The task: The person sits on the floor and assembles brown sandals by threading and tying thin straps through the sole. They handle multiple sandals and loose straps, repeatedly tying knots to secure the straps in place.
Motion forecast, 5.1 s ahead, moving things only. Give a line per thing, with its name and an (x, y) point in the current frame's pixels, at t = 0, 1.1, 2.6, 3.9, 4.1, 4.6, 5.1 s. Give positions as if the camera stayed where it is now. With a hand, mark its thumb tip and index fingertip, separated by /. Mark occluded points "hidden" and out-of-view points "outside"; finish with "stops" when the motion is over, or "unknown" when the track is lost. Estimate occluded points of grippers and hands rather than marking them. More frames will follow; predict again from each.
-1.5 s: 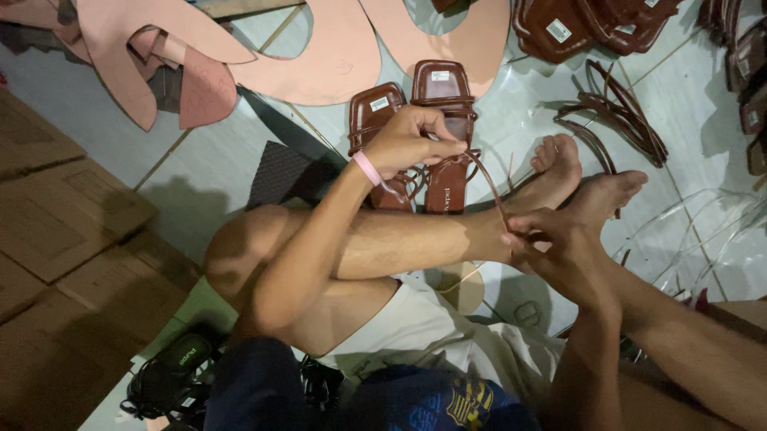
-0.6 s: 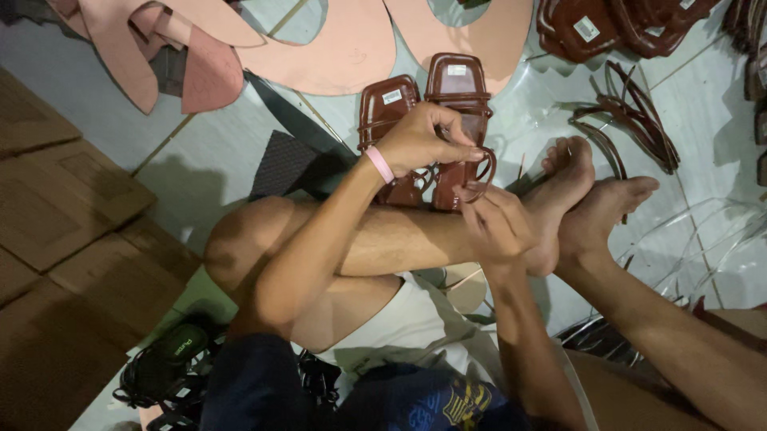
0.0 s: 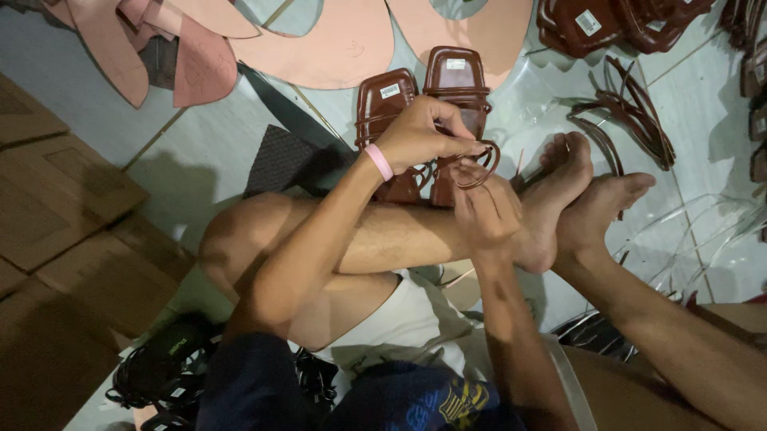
thin brown strap: (491, 165) (487, 157) (491, 178) (476, 169) (473, 168) (481, 165) (504, 170)
left hand: (478, 149)/(466, 145) (473, 145)/(460, 145) (467, 128)/(469, 128) (467, 132)/(465, 135) (465, 130)/(462, 130) (474, 158)/(486, 125) (478, 144)/(489, 115)
right hand: (462, 171)/(463, 167) (461, 163)/(466, 162) (529, 239)/(526, 242) (478, 183)/(484, 179) (477, 188)/(485, 184) (485, 177)/(490, 172) (472, 189)/(474, 168)

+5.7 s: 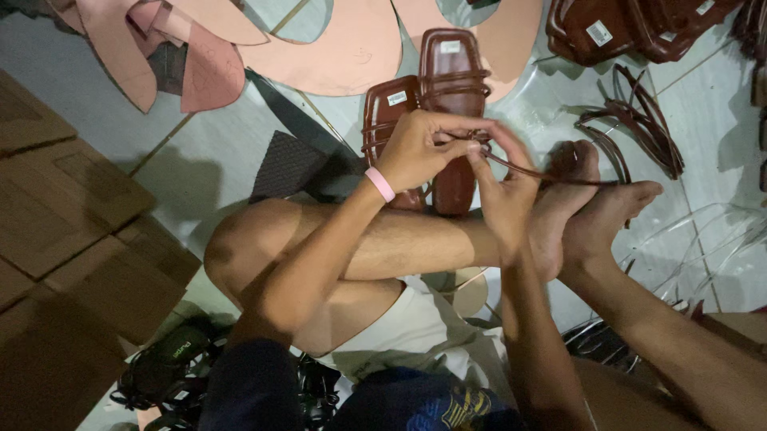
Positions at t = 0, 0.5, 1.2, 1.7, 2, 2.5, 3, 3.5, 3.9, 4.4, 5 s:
thin brown strap: (527, 174) (520, 179) (512, 188) (509, 186) (510, 178) (506, 184) (504, 193) (502, 173) (486, 169) stops
left hand: (475, 146)/(489, 122) (471, 135)/(463, 136) (465, 147)/(467, 132) (466, 140)/(456, 122) (469, 143)/(460, 102) (472, 159)/(477, 141) (476, 161)/(483, 144) (474, 166)/(475, 137) (471, 163)/(472, 143) (470, 158)/(477, 139) (473, 160)/(476, 136)
right hand: (474, 155)/(492, 131) (467, 166)/(478, 141) (461, 157)/(476, 143) (460, 156)/(473, 144) (466, 157)/(485, 133) (487, 172)/(487, 161) (485, 187)/(485, 176) (565, 161)/(569, 141) (504, 167)/(506, 157) (499, 162)/(500, 159) (491, 163)/(496, 155)

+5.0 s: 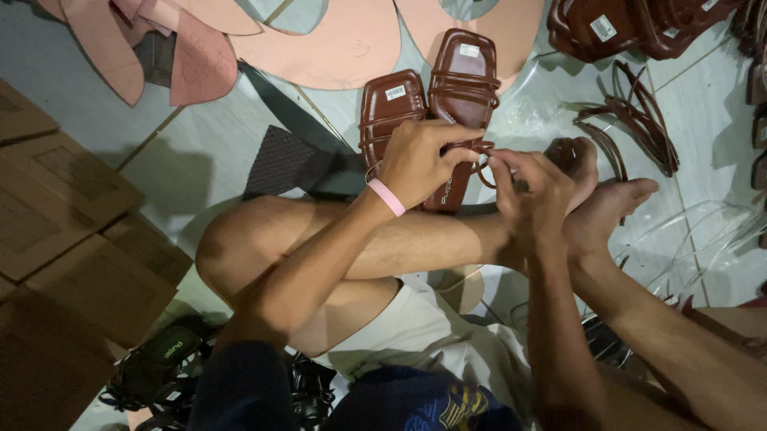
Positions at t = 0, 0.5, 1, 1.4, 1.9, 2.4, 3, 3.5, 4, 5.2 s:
left hand: (475, 156)/(480, 132) (476, 155)/(484, 138) (480, 169)/(487, 147) (487, 176)/(497, 147) (480, 167)/(482, 132) (479, 167)/(481, 141) (472, 162)/(488, 131) (450, 135)/(459, 120) (470, 199)/(482, 184) (467, 167)/(471, 162)
right hand: (494, 159)/(499, 151) (490, 159)/(495, 153) (500, 158)/(498, 153) (502, 160)/(498, 155) (504, 161)/(507, 156) (495, 164)/(500, 158) (488, 168)/(497, 144) (476, 162)/(488, 140) (482, 167)/(489, 139) (477, 171)/(490, 151)

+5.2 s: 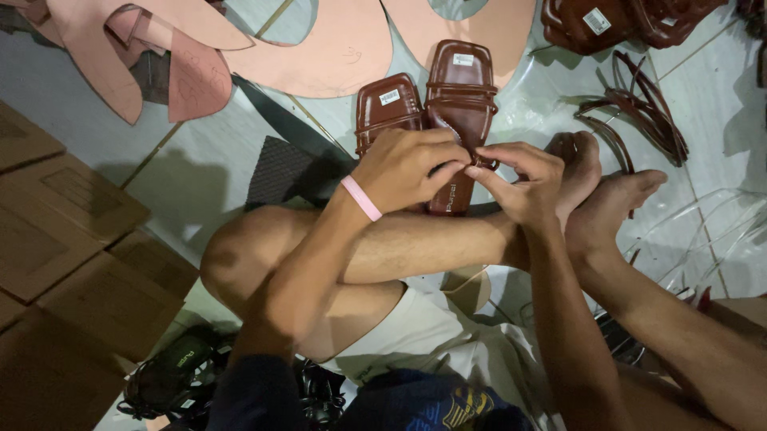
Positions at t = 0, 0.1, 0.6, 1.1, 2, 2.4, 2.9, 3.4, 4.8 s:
left hand: (457, 167)/(462, 161) (460, 165)/(466, 159) (457, 159)/(460, 143) (447, 161)/(484, 137) (466, 153)/(500, 129) (470, 176)/(483, 164) (472, 179)/(473, 163) (470, 184)/(478, 161) (473, 179)/(486, 153)
right hand: (470, 169)/(482, 149) (470, 168)/(483, 147) (480, 167)/(485, 137) (485, 167)/(489, 152) (484, 159)/(492, 142) (485, 166)/(489, 147) (477, 171)/(479, 159) (481, 168)/(485, 160) (484, 163)/(485, 154)

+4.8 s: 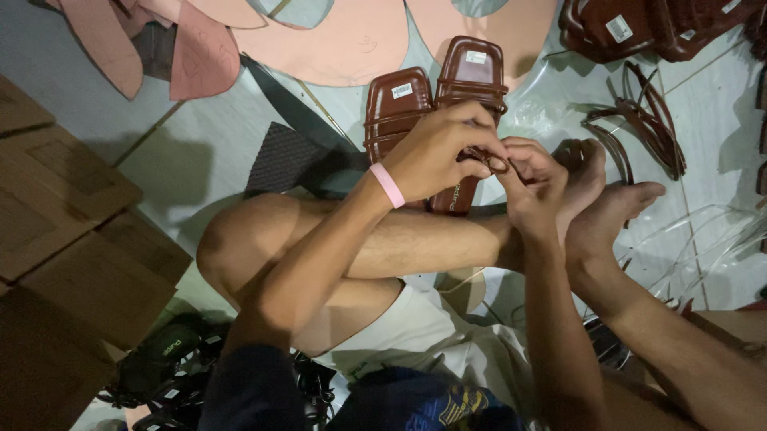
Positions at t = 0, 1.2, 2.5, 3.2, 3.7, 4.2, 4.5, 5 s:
left hand: (486, 178)/(501, 153) (465, 168)/(521, 171) (471, 156)/(486, 150) (475, 156)/(485, 147) (472, 159)/(481, 148) (479, 171)/(480, 158) (484, 164)/(486, 154) (479, 155)/(475, 150)
right hand: (494, 162)/(497, 153) (498, 167)/(498, 162) (485, 165)/(487, 152) (485, 160)/(487, 149) (482, 160)/(484, 152) (480, 165)/(483, 154) stops

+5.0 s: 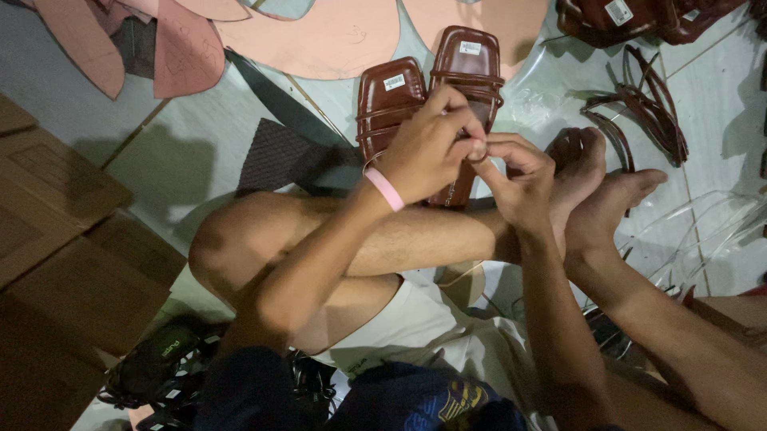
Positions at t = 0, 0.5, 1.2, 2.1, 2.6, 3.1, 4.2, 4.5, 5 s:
left hand: (475, 147)/(471, 142) (466, 151)/(474, 137) (479, 163)/(476, 130) (465, 144)/(468, 133) (476, 160)/(478, 144) (472, 145)/(471, 137) (473, 150)/(470, 134) (479, 172)/(480, 142) (481, 155)/(475, 136)
right hand: (471, 157)/(473, 148) (473, 156)/(476, 149) (488, 150)/(489, 140) (511, 139)/(505, 125) (492, 149)/(498, 145) (506, 147)/(502, 134) (467, 160)/(488, 135) (481, 162)/(491, 153) (485, 156)/(494, 151)

